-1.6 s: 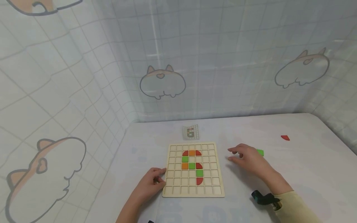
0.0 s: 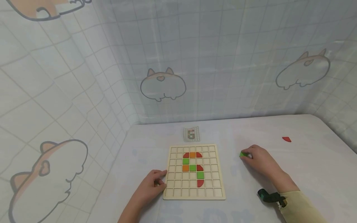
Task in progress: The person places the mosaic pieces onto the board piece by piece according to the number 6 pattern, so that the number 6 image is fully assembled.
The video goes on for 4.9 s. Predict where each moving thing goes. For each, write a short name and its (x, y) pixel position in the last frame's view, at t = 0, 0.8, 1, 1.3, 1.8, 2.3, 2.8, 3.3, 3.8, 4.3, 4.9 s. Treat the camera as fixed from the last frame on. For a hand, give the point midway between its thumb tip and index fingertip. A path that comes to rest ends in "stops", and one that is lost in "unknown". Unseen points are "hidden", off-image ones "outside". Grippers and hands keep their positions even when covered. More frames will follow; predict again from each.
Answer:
green square mosaic tile: (243, 155) (240, 156) (238, 158) (232, 159) (223, 164) (215, 169) (204, 174) (198, 179) (194, 182) stops
right hand: (238, 158) (236, 160) (233, 161) (227, 163) (217, 167) (209, 173) (198, 178) (191, 183) (188, 187) stops

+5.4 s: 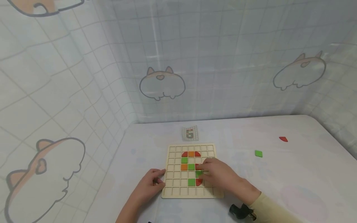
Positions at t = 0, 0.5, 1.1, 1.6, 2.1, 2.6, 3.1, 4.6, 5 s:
red quarter-circle mosaic tile: (283, 139) (283, 139) (283, 139) (283, 139) (283, 139) (283, 138) (282, 139) (262, 143) (248, 146)
right hand: (194, 175) (225, 160) (255, 150) (269, 143) (282, 140) (284, 141) (285, 142) (261, 148) (246, 150)

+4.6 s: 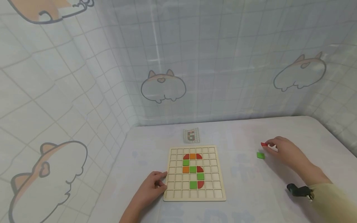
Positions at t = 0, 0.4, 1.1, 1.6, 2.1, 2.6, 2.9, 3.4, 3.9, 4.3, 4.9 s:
red quarter-circle mosaic tile: (264, 144) (249, 147) (229, 154) (216, 159) (205, 165) (194, 173) (190, 178) (187, 181) (187, 183) stops
right hand: (263, 149) (248, 152) (226, 158) (213, 163) (202, 169) (191, 177) (186, 181) (183, 186) (183, 188) stops

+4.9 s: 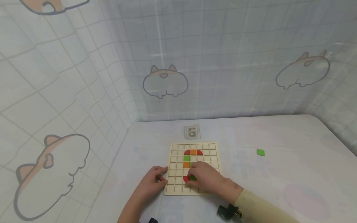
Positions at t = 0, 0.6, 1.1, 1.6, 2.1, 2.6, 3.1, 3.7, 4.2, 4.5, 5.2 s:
right hand: (182, 184) (182, 183) (183, 182) (193, 175) (208, 167) (217, 161) (229, 153) (245, 148) (250, 152) (252, 153) (256, 155)

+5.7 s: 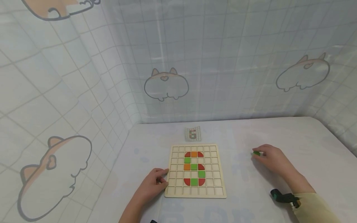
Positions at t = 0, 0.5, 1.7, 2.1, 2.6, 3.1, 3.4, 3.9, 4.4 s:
green square mosaic tile: (257, 153) (247, 153) (224, 155) (216, 158) (206, 162) (196, 167) (193, 169) (187, 172) (187, 173)
right hand: (250, 155) (240, 155) (217, 158) (209, 162) (198, 166) (189, 172) (185, 173) (180, 177) (179, 177)

